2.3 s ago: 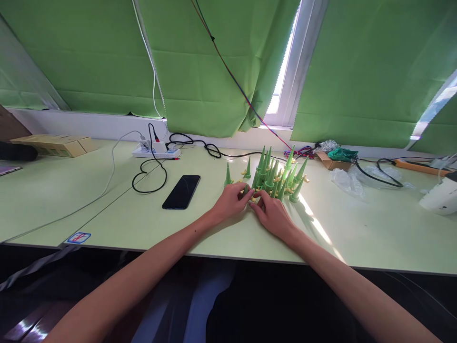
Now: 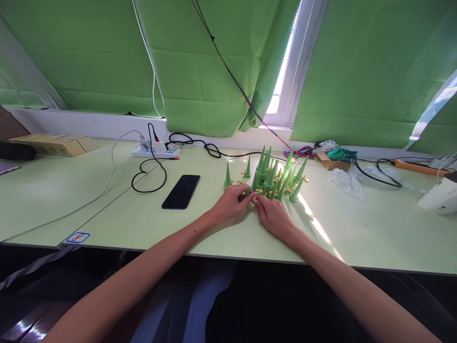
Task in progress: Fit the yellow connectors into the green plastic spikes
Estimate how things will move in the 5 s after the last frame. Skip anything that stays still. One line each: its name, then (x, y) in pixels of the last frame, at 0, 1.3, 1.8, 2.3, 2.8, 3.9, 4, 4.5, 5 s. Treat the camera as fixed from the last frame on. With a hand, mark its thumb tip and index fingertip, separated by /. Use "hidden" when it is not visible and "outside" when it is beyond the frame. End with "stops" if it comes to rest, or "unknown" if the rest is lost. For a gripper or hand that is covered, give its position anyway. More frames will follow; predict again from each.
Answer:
green plastic spike: (248, 192) (250, 198) (250, 199) (250, 200) (250, 200) (252, 198) (252, 200) (256, 200) (258, 192)
left hand: (256, 194)/(252, 202) (253, 202)/(256, 203) (251, 201)/(256, 204) (250, 201)/(256, 205) (251, 201)/(255, 206) (258, 207)/(262, 199) (258, 209)/(263, 199) (234, 175)/(228, 174) (232, 181)/(225, 181)
right hand: (256, 201)/(257, 208) (258, 202)/(259, 204) (259, 203)/(259, 204) (259, 203)/(259, 204) (258, 203)/(258, 205) (256, 200)/(253, 196) (256, 200)/(253, 199) (260, 196)/(260, 202) (259, 180)/(261, 185)

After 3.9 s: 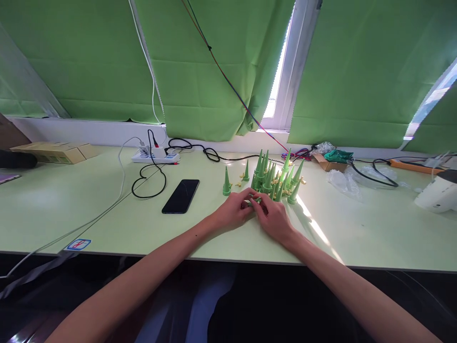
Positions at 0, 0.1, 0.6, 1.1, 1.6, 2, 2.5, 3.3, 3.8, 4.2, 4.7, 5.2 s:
green plastic spike: (226, 182) (226, 182) (226, 182) (226, 180) (227, 181) (227, 182) (230, 188) (242, 196) (240, 196) (238, 195) (240, 196) (241, 198)
small yellow connector: hidden hidden (241, 196) (241, 196) (241, 196) (241, 196) (243, 200) (247, 207) (245, 212) (243, 213) (248, 209) (250, 205)
left hand: (256, 210)/(261, 202) (257, 212)/(261, 202) (233, 179)/(227, 177) (231, 184)/(225, 184) (232, 186)/(227, 190) (233, 187)/(229, 192) (232, 190)/(228, 193) (246, 203)/(241, 206) (243, 204)/(245, 204) (239, 202)/(243, 200) (244, 199)/(245, 196) (247, 200)/(247, 196)
right hand: (254, 203)/(252, 199) (255, 202)/(252, 201) (258, 198)/(258, 204) (257, 182)/(259, 188) (254, 184)/(256, 191) (253, 186)/(251, 184) (245, 203)/(239, 204) (258, 214)/(249, 210) (258, 212)/(251, 211) (249, 213)/(245, 214) (252, 210)/(252, 213) (255, 208)/(253, 212)

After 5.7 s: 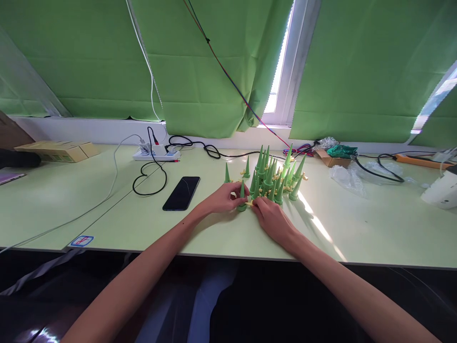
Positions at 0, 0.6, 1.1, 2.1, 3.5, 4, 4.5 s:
green plastic spike: (242, 196) (243, 196) (246, 198) (246, 197) (248, 198) (248, 197) (252, 194)
left hand: (248, 199)/(249, 198) (249, 200)/(250, 200) (252, 201)/(253, 201) (253, 198)/(252, 198) (253, 202)/(254, 201) (253, 200)/(254, 201) (251, 192)/(250, 189)
right hand: (254, 206)/(253, 210) (256, 206)/(254, 210) (259, 203)/(257, 208) (259, 200)/(260, 208) (256, 206)/(255, 212) (256, 203)/(258, 213) (260, 197)/(263, 208)

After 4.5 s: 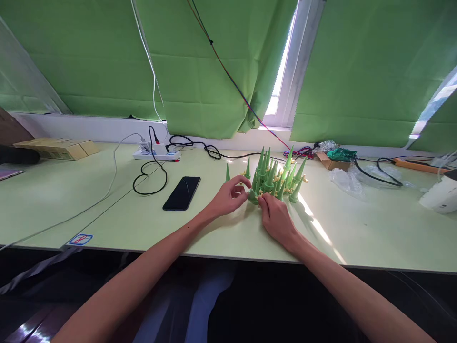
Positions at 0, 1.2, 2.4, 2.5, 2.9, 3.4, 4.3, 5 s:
left hand: (251, 194)/(250, 190) (258, 202)/(252, 198) (258, 206)/(257, 199) (258, 207)/(258, 199) (257, 203)/(255, 192) (255, 193)/(246, 213) (257, 207)/(260, 196) (254, 192)/(249, 207)

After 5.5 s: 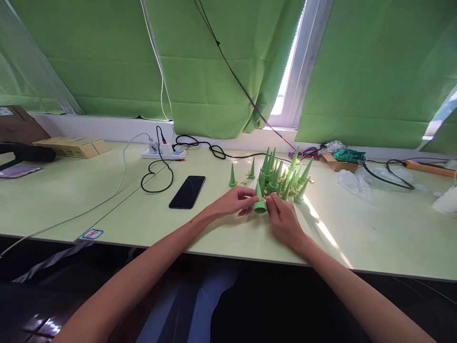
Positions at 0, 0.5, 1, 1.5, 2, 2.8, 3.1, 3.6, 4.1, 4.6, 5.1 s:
left hand: (262, 200)/(252, 208) (263, 206)/(261, 205) (264, 201)/(263, 202) (264, 200)/(258, 206) (263, 200)/(256, 209) (265, 198)/(263, 205) (263, 193)/(258, 208) (263, 194)/(257, 210) (262, 195)/(256, 210) (263, 195)/(256, 210) (256, 186)/(253, 201)
right hand: (268, 199)/(274, 212) (267, 199)/(271, 211) (269, 195)/(271, 210) (266, 197)/(272, 211) (266, 200)/(272, 212) (266, 198)/(272, 210) (260, 203)/(269, 213) (256, 207)/(264, 215) stops

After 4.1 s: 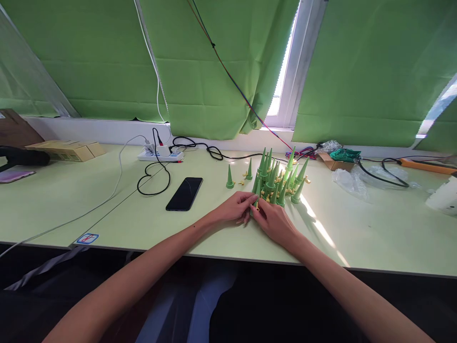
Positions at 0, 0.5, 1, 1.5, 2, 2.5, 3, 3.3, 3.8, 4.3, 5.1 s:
green plastic spike: (257, 197) (257, 197) (253, 200) (254, 196) (253, 195) (253, 195) (253, 197) (248, 201) stops
small yellow connector: (241, 184) (241, 184) (241, 184) (241, 184) (242, 184) (241, 184) (241, 185) (242, 175) (257, 197) stops
left hand: (259, 196)/(253, 211) (260, 196)/(254, 211) (253, 187)/(250, 202) (240, 192)/(246, 186) (242, 192)/(242, 188) (238, 192)/(242, 185) (237, 189)/(243, 187) (241, 181)/(242, 177) (255, 198)/(257, 187) (259, 203)/(262, 194) (255, 198)/(258, 197)
right hand: (253, 208)/(259, 216) (253, 208)/(259, 216) (254, 207)/(260, 215) (254, 209)/(261, 216) (251, 209)/(264, 215) (252, 208)/(264, 216) (255, 206)/(262, 215) (256, 205)/(261, 211) (262, 200)/(260, 203) (261, 201)/(260, 202) (267, 195)/(268, 208)

